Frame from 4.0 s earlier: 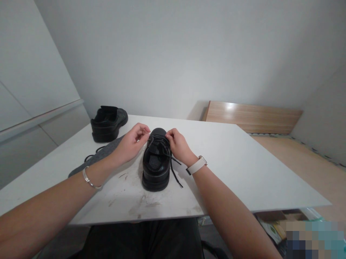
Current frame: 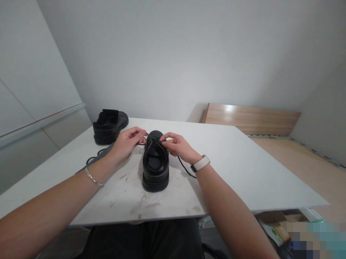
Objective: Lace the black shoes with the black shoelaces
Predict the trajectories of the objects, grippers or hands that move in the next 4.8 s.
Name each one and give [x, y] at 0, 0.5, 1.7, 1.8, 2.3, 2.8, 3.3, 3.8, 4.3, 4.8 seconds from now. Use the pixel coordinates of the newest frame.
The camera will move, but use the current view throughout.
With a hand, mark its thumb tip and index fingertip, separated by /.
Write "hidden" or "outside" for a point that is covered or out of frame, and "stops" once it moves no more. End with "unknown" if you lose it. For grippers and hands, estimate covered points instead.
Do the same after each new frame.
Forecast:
left hand: [147, 132]/[146, 136] [147, 132]/[145, 135] [150, 139]/[150, 147] [148, 135]/[148, 148] [151, 138]/[150, 138] [150, 139]/[148, 139] [150, 137]/[148, 137] [151, 136]/[148, 135] [150, 141]/[149, 139] [146, 144]/[148, 139]
right hand: [161, 144]/[161, 142] [161, 145]/[161, 142] [161, 143]/[161, 142] [162, 140]/[163, 140] [160, 141]/[161, 142] [161, 140]/[161, 140] [164, 137]/[165, 139] [164, 139]/[167, 135] [168, 136]/[170, 132] [171, 138]/[169, 135]

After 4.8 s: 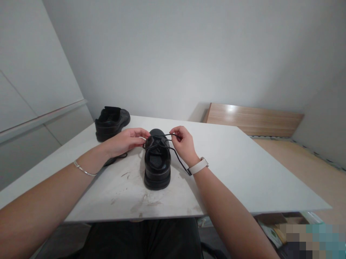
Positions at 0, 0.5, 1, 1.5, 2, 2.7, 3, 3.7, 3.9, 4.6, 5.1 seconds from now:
black shoelace: [165, 140] [167, 138] [169, 133] [167, 134] [165, 133] [160, 147] [158, 144] [161, 144] [161, 144] [156, 136] [159, 127]
left hand: [148, 142]/[150, 138] [152, 139]/[150, 139] [149, 135]/[145, 131] [135, 129]/[137, 125] [133, 122]/[134, 122] [151, 132]/[152, 133] [151, 135]/[154, 134] [156, 139]/[157, 138] [156, 138]/[156, 139] [151, 136]/[151, 135] [137, 128]/[137, 129]
right hand: [174, 137]/[171, 134] [182, 126]/[181, 126] [197, 119]/[189, 125] [200, 119]/[191, 126] [188, 125]/[186, 125] [168, 132]/[164, 134] [165, 137]/[162, 137] [168, 132]/[165, 135] [167, 132]/[165, 135] [164, 137]/[165, 133] [182, 123]/[179, 130]

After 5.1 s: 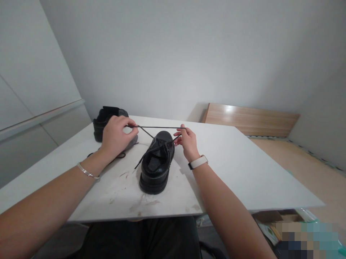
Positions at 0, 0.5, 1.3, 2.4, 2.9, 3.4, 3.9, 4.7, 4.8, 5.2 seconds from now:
black shoelace: [158, 127] [156, 120] hidden [99, 151] stops
gray felt insole: hidden hidden hidden hidden hidden hidden hidden [57, 118] [77, 128] [114, 158]
left hand: [136, 128]/[136, 128] [111, 110]/[107, 109] unknown
right hand: [181, 123]/[177, 130] [207, 121]/[198, 119] [139, 138]/[132, 127] [155, 148]/[156, 141] [157, 136]/[151, 133] unknown

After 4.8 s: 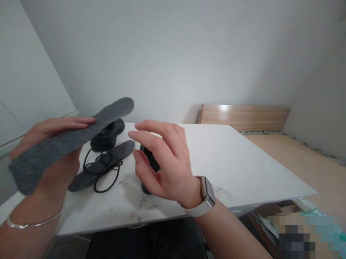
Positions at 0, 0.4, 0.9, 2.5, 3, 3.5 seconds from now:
black leather shoe: [150, 162] [150, 162] [146, 147] [142, 137] stops
gray felt insole: [73, 142] [112, 167] [106, 175] [125, 160] stops
left hand: [96, 131]/[91, 130] [104, 169]/[110, 166] [96, 175]/[108, 173] [186, 218]/[190, 185] [186, 213]/[191, 183] [187, 229]/[225, 218]
right hand: [137, 149]/[125, 135] [160, 150]/[163, 138] [157, 133]/[155, 133] [107, 198]/[94, 199] [111, 191]/[102, 187] [112, 195]/[104, 193]

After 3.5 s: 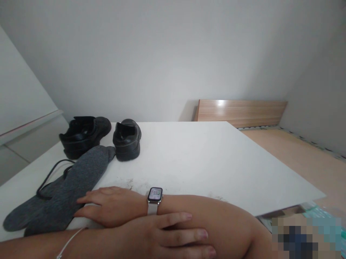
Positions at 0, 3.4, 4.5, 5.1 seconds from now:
black leather shoe: [127, 140] hidden [137, 138] [149, 152]
gray felt insole: [77, 184] [77, 184] [64, 189] [190, 177]
right hand: [84, 218]/[75, 214] [73, 249]/[72, 218] [79, 210]/[91, 205] [226, 184]/[213, 178]

